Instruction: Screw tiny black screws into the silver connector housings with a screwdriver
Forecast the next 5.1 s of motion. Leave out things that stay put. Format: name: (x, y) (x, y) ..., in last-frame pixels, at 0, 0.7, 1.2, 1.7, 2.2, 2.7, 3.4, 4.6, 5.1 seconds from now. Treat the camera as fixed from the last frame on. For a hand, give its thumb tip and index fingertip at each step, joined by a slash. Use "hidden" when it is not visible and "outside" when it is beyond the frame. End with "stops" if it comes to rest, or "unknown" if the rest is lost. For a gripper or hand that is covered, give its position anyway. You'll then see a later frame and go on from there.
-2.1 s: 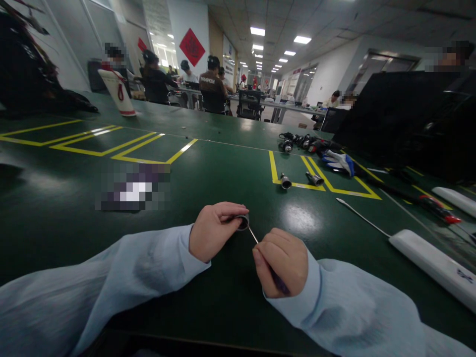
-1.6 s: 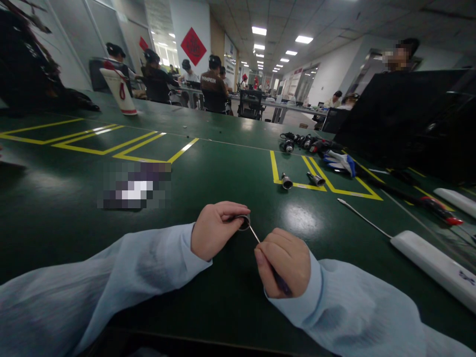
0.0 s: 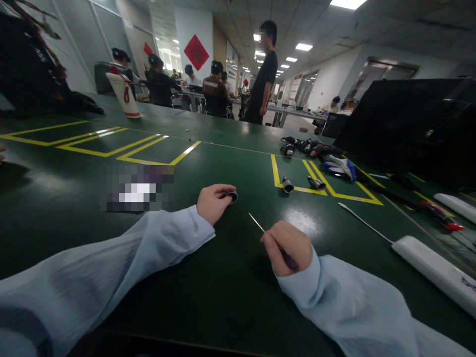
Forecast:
purple-handled screwdriver: (274, 242) (264, 191) (267, 183) (263, 189) (263, 186) (263, 184) (261, 187) hidden (263, 189)
silver connector housing: (232, 196) (223, 155) (242, 168) (242, 178) (243, 179) (244, 179) (244, 179) (245, 184) (246, 183)
left hand: (234, 197)/(237, 189) (225, 159)/(226, 150) (250, 176)/(245, 167) (255, 186)/(245, 183) (253, 184)/(245, 183) (254, 183)/(246, 183) (253, 185)/(247, 183) (253, 190)/(248, 189) (253, 191)/(249, 189)
right hand: (267, 239)/(263, 247) (258, 182)/(255, 192) (260, 184)/(258, 179) (256, 187)/(251, 189) (259, 185)/(254, 187) (261, 183)/(257, 185) (262, 184)/(258, 185) unknown

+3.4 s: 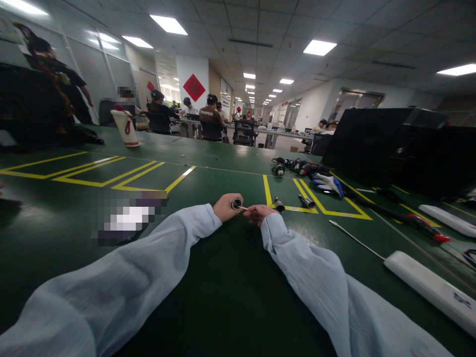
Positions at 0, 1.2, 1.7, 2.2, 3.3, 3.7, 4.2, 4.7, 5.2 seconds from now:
left hand: (246, 209)/(240, 207) (246, 213)/(241, 213) (246, 214)/(242, 213) (248, 216)/(244, 214) (248, 219)/(243, 217) (249, 217)/(241, 215) (248, 217)/(242, 215) (249, 215)/(242, 213) (249, 210)/(241, 208)

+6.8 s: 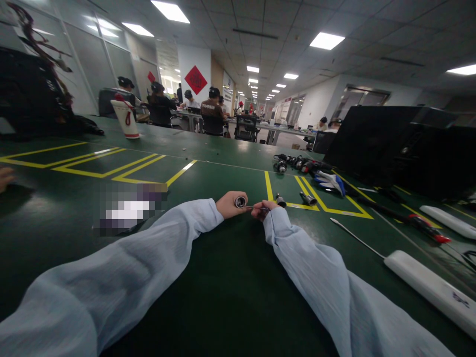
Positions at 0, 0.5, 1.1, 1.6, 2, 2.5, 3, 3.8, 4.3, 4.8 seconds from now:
purple-handled screwdriver: (258, 208) (256, 211) (257, 211) (259, 208) (263, 205) (260, 202) (263, 203) (260, 205) (252, 211) (257, 233)
left hand: (252, 210)/(244, 208) (250, 215)/(244, 212) (251, 214)/(246, 211) (253, 212)/(245, 208) (251, 205)/(245, 209) (245, 201)/(241, 202) (233, 194)/(229, 195) (257, 228)/(258, 222) (258, 237)/(260, 227) (250, 257)/(251, 253)
right hand: (261, 202)/(256, 206) (260, 204)/(256, 210) (261, 204)/(258, 209) (263, 201)/(258, 206) (269, 198)/(265, 203) (262, 200)/(261, 200) (257, 201)/(258, 200) (254, 202)/(253, 205) (249, 209)/(248, 212) (249, 232)/(244, 233)

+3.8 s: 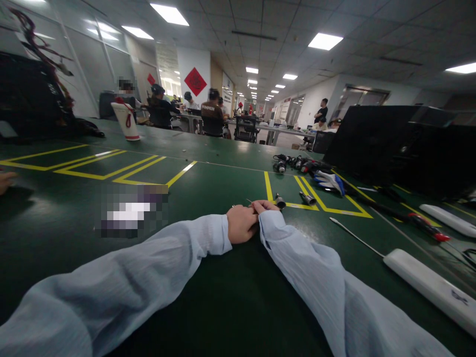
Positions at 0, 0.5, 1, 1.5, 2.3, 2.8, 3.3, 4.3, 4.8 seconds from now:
purple-handled screwdriver: (260, 205) (252, 212) (257, 233) (285, 209) (278, 200) (280, 203) (263, 228) (259, 231) (259, 234)
silver connector housing: (280, 201) (280, 201) (280, 201) (280, 201) (275, 200) (277, 206) (258, 236) (248, 241) (248, 238)
left hand: (257, 228)/(258, 222) (257, 237)/(260, 227) (250, 257)/(250, 253) (251, 231)/(247, 232) (272, 199)/(268, 193) (272, 210)/(271, 206) (249, 260)/(254, 248) (241, 249)/(248, 238) (242, 245)/(245, 238)
right hand: (253, 202)/(252, 205) (248, 209)/(247, 213) (249, 232)/(244, 233) (277, 213)/(275, 211) (271, 202)/(274, 196) (270, 208)/(271, 202) (250, 243)/(252, 229) (249, 253)/(249, 233) (251, 253)/(249, 235)

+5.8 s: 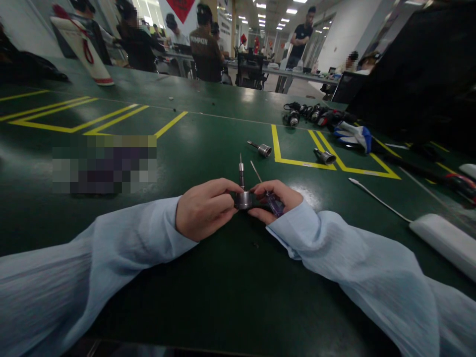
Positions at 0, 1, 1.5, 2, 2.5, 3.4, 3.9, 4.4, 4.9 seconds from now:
purple-handled screwdriver: (268, 194) (276, 208) (290, 218) (297, 212) (289, 213) (259, 224) (283, 231) (289, 223) (286, 227)
silver connector housing: (243, 198) (225, 178) (224, 181) (228, 185) (233, 186) (233, 190) (232, 196) (232, 204) (231, 199)
tiny black screw: hidden (248, 213) (248, 213) (262, 224) hidden hidden hidden hidden hidden
tiny black screw: hidden (248, 235) (248, 235) (248, 235) (248, 235) (248, 235) (248, 235) (248, 235) (244, 227)
left hand: (233, 210)/(225, 218) (223, 182)/(210, 176) (222, 188)/(227, 173) (229, 192)/(230, 170) (236, 195)/(237, 173) (239, 193)/(239, 178) (236, 198)/(239, 185) (235, 210)/(240, 196) (237, 206)/(237, 188)
right hand: (250, 211)/(256, 196) (263, 219)/(264, 215) (289, 203)/(286, 228) (288, 190)/(300, 221) (286, 207)/(279, 223) (248, 231)/(247, 233) (275, 228)/(271, 242) (286, 209)/(291, 240) (274, 212)/(288, 244)

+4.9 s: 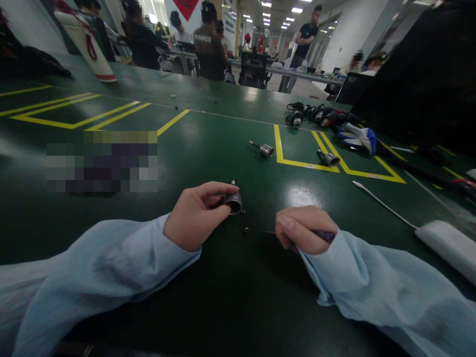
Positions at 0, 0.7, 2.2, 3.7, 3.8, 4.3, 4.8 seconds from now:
purple-handled screwdriver: (292, 234) (266, 241) (290, 231) (278, 240) (278, 240) (276, 245) (274, 213)
silver connector housing: (233, 201) (234, 199) (235, 201) (239, 203) (239, 203) (237, 205) (209, 148)
left hand: (239, 209)/(240, 190) (241, 207)/(241, 187) (242, 207)/(239, 189) (243, 206)/(238, 197) (241, 205)/(238, 200) (239, 205)/(238, 201) (214, 158)/(212, 139)
right hand: (279, 218)/(294, 252) (255, 251)/(256, 253) (280, 216)/(283, 247) (267, 241)/(264, 252) (267, 245)/(263, 253) (265, 250)/(261, 258) (261, 221)/(260, 219)

